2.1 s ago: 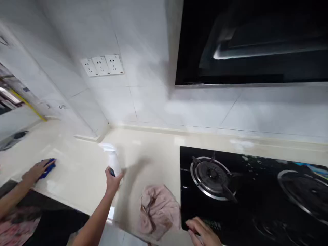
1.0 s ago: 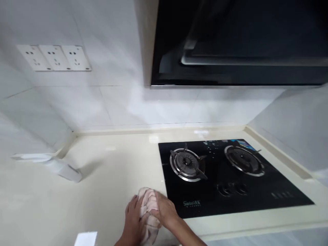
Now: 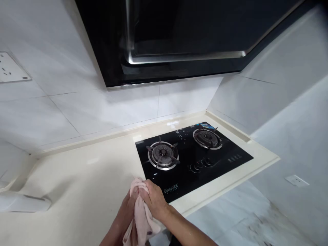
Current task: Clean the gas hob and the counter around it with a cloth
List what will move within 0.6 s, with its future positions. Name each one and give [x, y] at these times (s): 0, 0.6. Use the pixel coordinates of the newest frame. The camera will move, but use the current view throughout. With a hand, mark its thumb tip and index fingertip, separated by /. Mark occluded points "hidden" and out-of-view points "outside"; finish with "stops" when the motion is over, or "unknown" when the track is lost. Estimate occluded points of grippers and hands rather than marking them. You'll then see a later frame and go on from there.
pink cloth: [141, 215] [171, 194]
right hand: [141, 190]/[141, 190] [187, 180]/[184, 170]

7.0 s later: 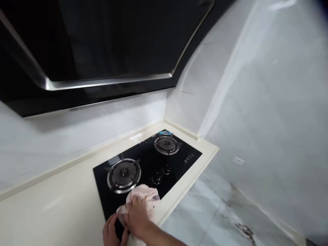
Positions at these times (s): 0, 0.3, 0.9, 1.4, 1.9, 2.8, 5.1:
pink cloth: [142, 202] [123, 214] [136, 220] [152, 200] [154, 204] [175, 185] [125, 225]
left hand: [124, 228]/[116, 217] [117, 231]/[110, 218] [135, 237]/[140, 221] [154, 227]/[155, 210] [156, 233]/[150, 210] [168, 223]/[167, 205] [97, 231]/[104, 223]
right hand: [124, 216]/[125, 208] [117, 214]/[112, 212] [164, 198]/[163, 198] [162, 170]/[160, 169] [170, 188]/[170, 187] [176, 161]/[175, 158] [134, 217]/[134, 202]

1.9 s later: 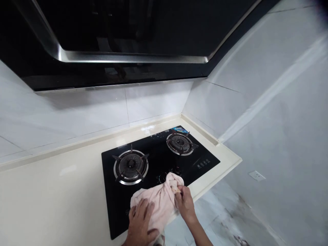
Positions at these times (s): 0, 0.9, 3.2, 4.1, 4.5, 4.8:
pink cloth: [159, 202] [183, 187] [127, 215] [166, 198] [169, 188] [169, 194]
left hand: [156, 230]/[153, 206] [170, 224]/[172, 206] [100, 214]/[107, 207] [148, 222]/[151, 212] [163, 217]/[161, 195] [165, 206]/[162, 187]
right hand: [178, 191]/[178, 189] [188, 162]/[187, 158] [136, 209]/[138, 194] [179, 172]/[178, 169] [172, 169]/[167, 169] [176, 187]/[169, 185]

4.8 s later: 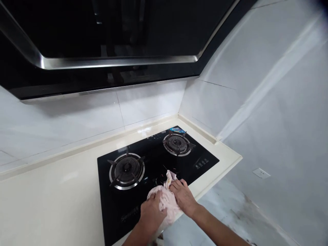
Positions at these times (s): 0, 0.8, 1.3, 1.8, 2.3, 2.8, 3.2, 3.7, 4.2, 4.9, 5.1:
pink cloth: [166, 198] [164, 207] [159, 208] [170, 208] [176, 196] [186, 200] [198, 173] [191, 179] [182, 166] [172, 165] [168, 164]
left hand: [161, 211]/[159, 191] [141, 218]/[145, 211] [147, 217]/[148, 206] [153, 219]/[153, 215] [165, 217]/[168, 206] [171, 201]/[175, 204] [169, 208]/[173, 200] [134, 214]/[138, 210] [137, 215]/[138, 209] stops
right hand: [173, 191]/[166, 189] [178, 178]/[180, 178] [164, 183]/[162, 178] [188, 188]/[188, 190] [177, 168]/[179, 167] [202, 172]/[198, 173] [205, 160]/[208, 157] [184, 166]/[179, 165] [168, 162]/[165, 163] [164, 172]/[161, 170] [157, 165]/[155, 162]

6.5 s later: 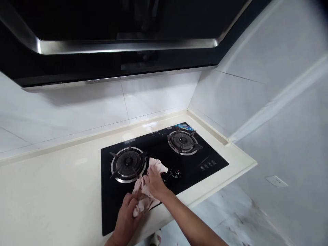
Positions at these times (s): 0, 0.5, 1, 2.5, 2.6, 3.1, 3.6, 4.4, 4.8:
pink cloth: [149, 186] [148, 202] [147, 193] [159, 189] [158, 188] [136, 199] [132, 200] [82, 209] [85, 203]
left hand: [139, 209]/[140, 204] [120, 206]/[119, 200] [127, 205]/[128, 198] [144, 211]/[145, 199] [143, 207]/[144, 195] [118, 205]/[117, 199] [117, 209]/[119, 197] [68, 218]/[64, 207] [99, 211]/[95, 199]
right hand: [144, 179]/[145, 171] [174, 196]/[174, 194] [162, 183]/[158, 174] [174, 183]/[173, 185] [179, 177]/[176, 179] [156, 189]/[155, 180] [143, 182]/[148, 173] [75, 208]/[80, 194] [114, 207]/[118, 195]

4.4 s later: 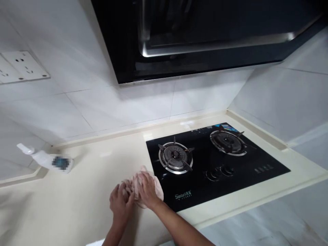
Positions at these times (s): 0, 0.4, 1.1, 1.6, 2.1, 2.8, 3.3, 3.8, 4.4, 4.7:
pink cloth: [142, 187] [142, 183] [149, 152] [146, 142] [106, 153] [129, 153] [145, 196] [133, 173] [105, 234] [128, 205]
left hand: [131, 192]/[126, 183] [156, 192]/[151, 181] [151, 153]/[152, 149] [149, 142]/[151, 139] [108, 154]/[108, 147] [138, 152]/[136, 150] [157, 206]/[154, 190] [131, 182]/[127, 171] [98, 245]/[96, 238] [123, 214]/[123, 206]
right hand: [138, 185]/[139, 174] [170, 190]/[169, 181] unknown

